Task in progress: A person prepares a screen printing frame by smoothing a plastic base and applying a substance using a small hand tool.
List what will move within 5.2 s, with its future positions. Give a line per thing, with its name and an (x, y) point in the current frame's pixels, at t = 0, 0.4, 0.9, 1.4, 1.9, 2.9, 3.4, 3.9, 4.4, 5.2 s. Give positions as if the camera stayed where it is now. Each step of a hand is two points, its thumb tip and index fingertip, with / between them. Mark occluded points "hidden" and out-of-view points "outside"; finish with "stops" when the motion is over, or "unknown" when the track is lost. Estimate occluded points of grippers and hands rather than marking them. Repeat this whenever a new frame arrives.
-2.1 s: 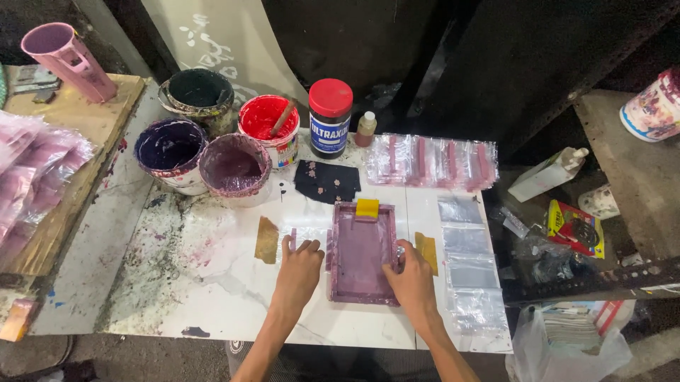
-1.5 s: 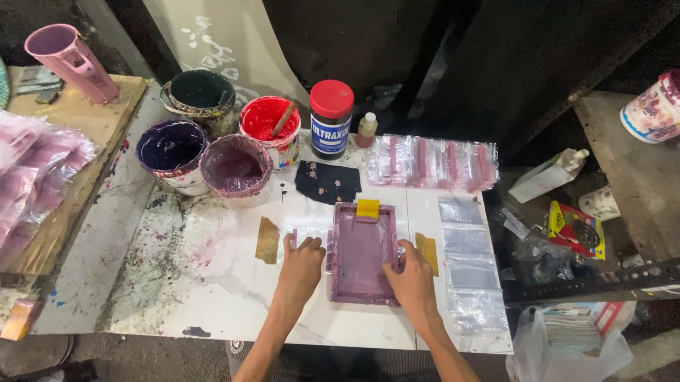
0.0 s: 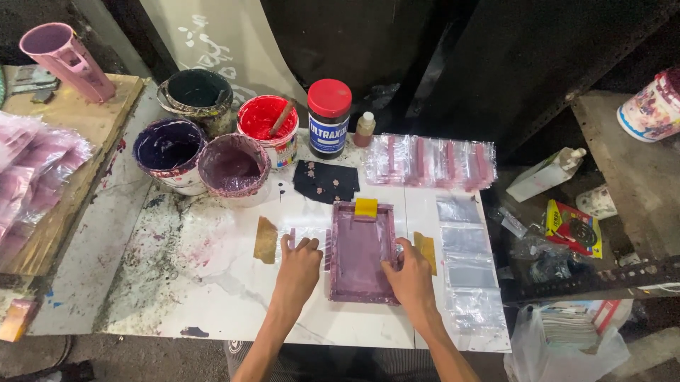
small yellow squeegee: (365, 208) (365, 208) (366, 207) (362, 225) (361, 259) (363, 267) (362, 206) stops
left hand: (302, 262)/(313, 268) (301, 261)/(314, 266) (360, 296)/(335, 244) (350, 305)/(336, 255) (350, 304)/(336, 263) (348, 306)/(336, 262) (348, 306)/(336, 262) (348, 306)/(336, 264) (304, 267)/(315, 251) (302, 267)/(310, 270)
right hand: (384, 263)/(395, 241) (384, 266)/(394, 242) (386, 213)/(367, 192) (374, 229)/(361, 221) (372, 267)/(359, 256) (366, 270)/(366, 276) (363, 209)/(359, 203) (366, 205)/(362, 195) (405, 232)/(407, 226) (391, 270)/(395, 245)

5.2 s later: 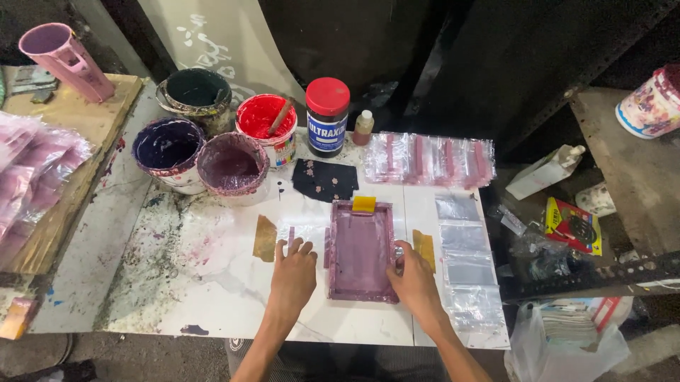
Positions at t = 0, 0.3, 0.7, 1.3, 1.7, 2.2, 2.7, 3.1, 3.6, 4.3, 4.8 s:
purple screen printing frame: (362, 250) (362, 250) (362, 250) (367, 245) (397, 246) (399, 251) stops
left hand: (301, 265)/(309, 268) (303, 265)/(310, 269) (303, 266)/(310, 270) (301, 264)/(310, 270) (303, 266)/(312, 259) (300, 264)/(310, 261) (300, 263)/(310, 258) (300, 263)/(310, 258) (301, 263)/(310, 257) (336, 268)/(353, 253) (378, 302)/(371, 252)
right hand: (390, 268)/(394, 243) (389, 267)/(393, 243) (389, 268)/(394, 244) (393, 258)/(398, 238) (424, 261)/(428, 242) (425, 267)/(430, 245) (426, 268)/(430, 245) (425, 268)/(429, 245) (425, 268)/(429, 244) (426, 267)/(431, 243) (429, 247)/(428, 230)

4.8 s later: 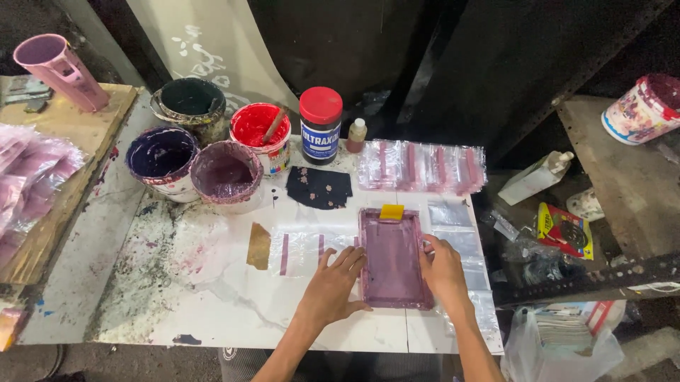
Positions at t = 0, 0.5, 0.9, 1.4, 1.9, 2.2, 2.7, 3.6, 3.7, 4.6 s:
small yellow squeegee: (391, 212) (391, 212) (391, 212) (389, 214) (393, 282) (395, 228) (392, 247) (385, 221) (384, 224) (398, 265)
right hand: (423, 252)/(422, 236) (423, 256)/(420, 236) (422, 250)/(424, 231) (397, 218)/(388, 213) (409, 290)/(387, 283) (403, 232)/(393, 230) (404, 253)/(388, 250) (392, 223)/(392, 231) (389, 223)/(391, 236) (421, 271)/(392, 266)

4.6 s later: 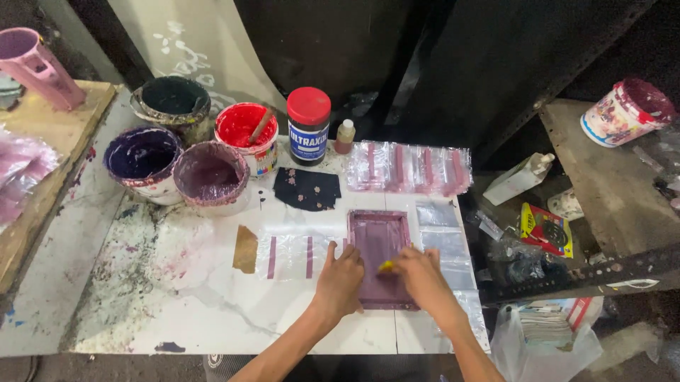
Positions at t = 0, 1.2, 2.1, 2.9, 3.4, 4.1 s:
small yellow squeegee: (387, 266) (384, 288) (373, 244) (385, 267) (377, 219) (380, 218)
right hand: (410, 272)/(382, 268) (404, 297)/(383, 287) (380, 245)/(375, 253) (391, 269)/(389, 277) (380, 224)/(376, 226) (408, 220)/(398, 208)

